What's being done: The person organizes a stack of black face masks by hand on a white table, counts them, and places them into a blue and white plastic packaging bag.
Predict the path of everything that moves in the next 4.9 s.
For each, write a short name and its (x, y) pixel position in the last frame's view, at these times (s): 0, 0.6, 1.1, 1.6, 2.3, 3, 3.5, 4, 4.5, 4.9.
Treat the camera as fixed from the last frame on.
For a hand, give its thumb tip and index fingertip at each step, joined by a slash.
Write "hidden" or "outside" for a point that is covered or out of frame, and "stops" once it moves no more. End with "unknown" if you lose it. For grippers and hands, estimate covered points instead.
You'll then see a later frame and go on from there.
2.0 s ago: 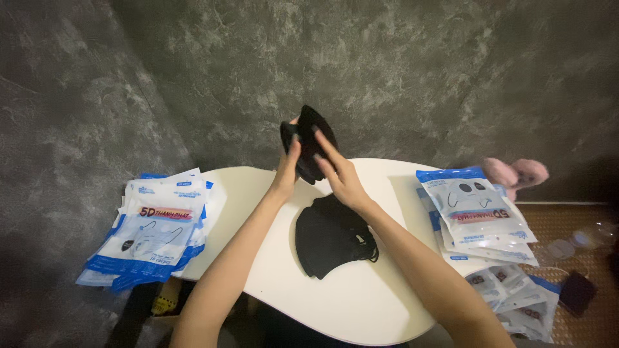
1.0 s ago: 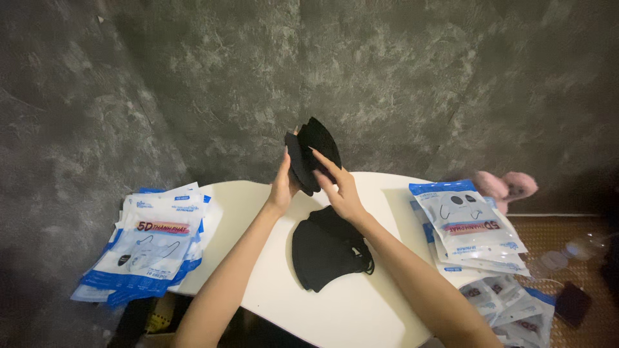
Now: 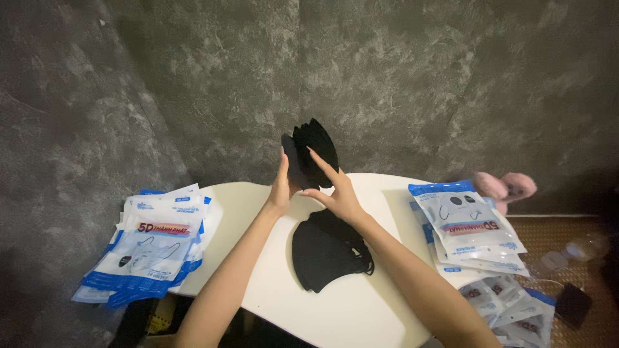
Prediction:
stack of black face masks: (310, 155) (313, 153) (304, 155) (295, 162) (293, 156) (299, 157) (319, 189) (306, 167) stops
black face mask: hidden hidden hidden (338, 222) (338, 222) (342, 196) (316, 161) hidden hidden hidden
left hand: (282, 153)/(300, 145) (284, 158)/(293, 150) (303, 155)/(308, 146) (290, 167)/(300, 166) (281, 162)/(286, 159) (293, 159)/(291, 158) (307, 173)/(318, 154) (299, 156)/(295, 147) (291, 151)/(281, 147) (286, 154)/(282, 149)
right hand: (300, 192)/(310, 148) (302, 192)/(319, 142) (311, 183)/(309, 156) (319, 171)/(309, 146) (356, 250)/(349, 214) (369, 194)/(365, 193) (324, 166)/(329, 160) (343, 187)/(348, 172) (328, 275)/(317, 236) (338, 267)/(316, 243)

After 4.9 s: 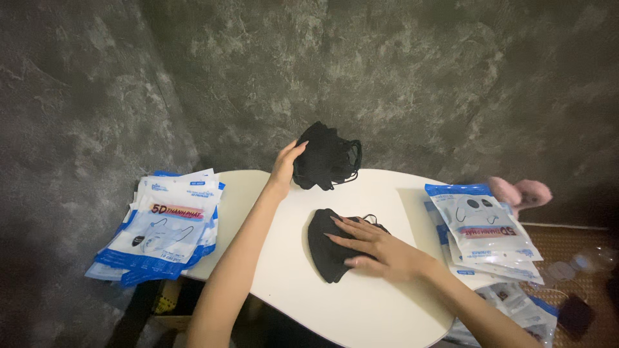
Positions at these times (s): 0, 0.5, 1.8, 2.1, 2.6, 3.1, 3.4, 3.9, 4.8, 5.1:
stack of black face masks: (322, 156) (317, 156) (326, 170) (325, 174) (336, 166) (330, 160) (329, 162) (336, 159) (365, 146) (364, 147)
blue and white plastic mask bag: (164, 226) (164, 226) (164, 226) (164, 226) (164, 226) (164, 226) (164, 226) (158, 227) (329, 116) (330, 117)
left hand: (303, 145)/(298, 139) (309, 146)/(307, 137) (332, 153)/(328, 139) (337, 155)/(327, 141) (337, 149)/(320, 128) (317, 142)/(316, 138) (321, 142)/(316, 149) (236, 206)/(188, 173) (354, 169)/(352, 135) (348, 154)/(341, 128)
right hand: (351, 262)/(329, 236) (327, 160)/(332, 136) (331, 154)/(315, 163) (329, 156)/(319, 166) (345, 145)/(349, 149) (337, 152)/(336, 145) (329, 156)/(331, 151) (335, 151)/(336, 150) (355, 136)/(348, 136) (351, 141)/(348, 143)

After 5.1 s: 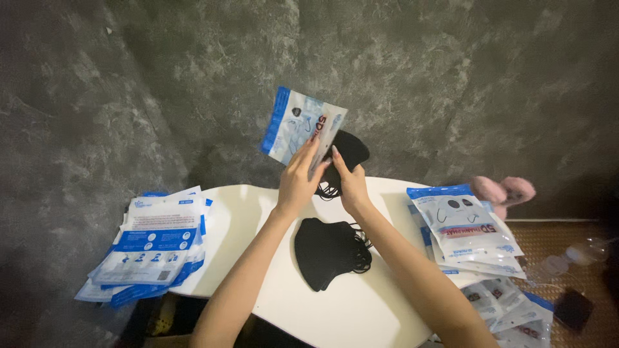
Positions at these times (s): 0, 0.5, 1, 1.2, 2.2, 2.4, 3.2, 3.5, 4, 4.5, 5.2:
stack of black face masks: (346, 155) (346, 155) (345, 156) (339, 152) (328, 155) (330, 153) (318, 163) (314, 168) (327, 156) (324, 161) (329, 157)
blue and white plastic mask bag: (303, 130) (301, 125) (304, 126) (302, 129) (298, 136) (284, 129) (284, 128) (287, 126) (275, 132) (281, 141) (315, 109)
left hand: (328, 163)/(319, 138) (317, 161)/(312, 139) (321, 160)/(312, 136) (325, 163)/(307, 134) (300, 161)/(302, 159) (287, 157)/(280, 143) (286, 166)/(282, 143) (291, 158)/(283, 131) (292, 168)/(294, 139) (289, 163)/(297, 137) (309, 164)/(310, 148)
right hand: (333, 150)/(331, 152) (329, 150)/(326, 152) (332, 154)/(332, 154) (332, 156)/(329, 154) (328, 161)/(327, 152) (331, 153)/(330, 144) (323, 161)/(320, 154) (320, 167)/(316, 159) (328, 155)/(325, 149) (327, 159)/(323, 154) (336, 168)/(323, 137)

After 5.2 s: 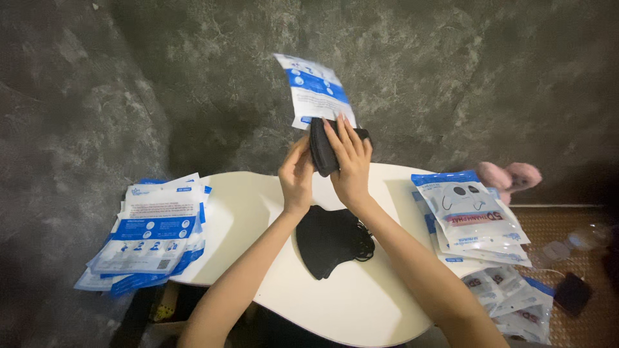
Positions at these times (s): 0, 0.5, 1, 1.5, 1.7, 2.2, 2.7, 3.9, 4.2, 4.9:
stack of black face masks: (331, 145) (317, 162) (310, 153) (309, 157) (312, 158) (316, 156) (337, 156) hidden hidden hidden
blue and white plastic mask bag: (317, 93) (285, 114) (288, 122) (278, 113) (283, 112) (290, 122) (302, 125) (307, 118) (293, 118) (423, 153)
left hand: (311, 153)/(311, 135) (274, 130)/(290, 123) (287, 132)/(290, 126) (286, 130)/(288, 121) (298, 132)/(297, 121) (284, 127)/(297, 126) (320, 145)/(323, 142) (324, 157)/(322, 146) (303, 142)/(305, 135) (299, 143)/(327, 153)
right hand: (338, 156)/(325, 123) (318, 160)/(298, 151) (317, 163)/(301, 157) (322, 158)/(305, 148) (325, 157)/(304, 148) (328, 156)/(307, 150) (351, 148)/(335, 138) (324, 156)/(325, 161) (331, 144)/(341, 144) (460, 180)/(438, 145)

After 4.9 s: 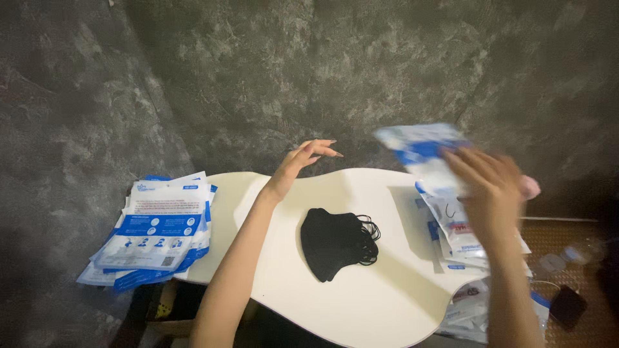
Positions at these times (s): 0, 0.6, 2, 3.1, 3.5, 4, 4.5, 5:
stack of black face masks: (333, 243) (333, 243) (314, 215) (310, 215) (310, 216) hidden hidden hidden
blue and white plastic mask bag: (430, 159) (469, 215) stops
loose heap of black face masks: hidden hidden hidden (145, 319) (195, 290) (314, 215) (317, 233) (316, 233)
black face mask: hidden hidden hidden hidden hidden hidden (253, 320) (263, 302)
left hand: (311, 145)/(337, 156) (329, 163)/(334, 166) (218, 302)/(226, 271) outside/(182, 324) (121, 337)/(147, 292) (287, 250)/(335, 241) (259, 279)/(309, 231) (245, 345)/outside
right hand: (466, 187)/(446, 152) (433, 245)/(445, 201) (298, 245)/(297, 204) (300, 245)/(295, 205) (300, 247)/(296, 207) (389, 157)/(384, 139) (312, 215)/(315, 192) (315, 215)/(320, 182)

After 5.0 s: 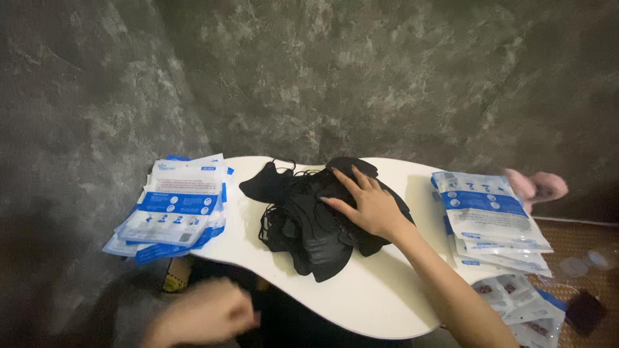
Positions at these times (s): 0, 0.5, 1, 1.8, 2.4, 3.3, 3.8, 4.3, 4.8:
black face mask: (273, 281) (285, 260) (300, 236) (264, 92) (254, 94) (300, 117) (305, 124) (307, 129) (315, 132)
black face mask: (264, 184) (264, 184) (264, 184) (270, 187) (311, 107) hidden hidden hidden hidden
black face mask: hidden hidden hidden hidden hidden (378, 204) (378, 204) (382, 205) (388, 145)
left hand: (254, 321)/(243, 328) (249, 333)/(253, 326) (276, 218)/(275, 219) (263, 84)/(256, 85) (239, 102)/(240, 98) (293, 111)/(294, 110) (290, 119)/(291, 116) (298, 121)/(299, 116) (309, 123)/(311, 119)
right hand: (328, 201)/(335, 168) (335, 192)/(342, 167) (351, 162)/(327, 145) (265, 162)/(279, 159) (332, 101)/(337, 99) (347, 164)/(351, 151) (341, 193)/(367, 170) (365, 186)/(391, 195) (388, 135)/(408, 114)

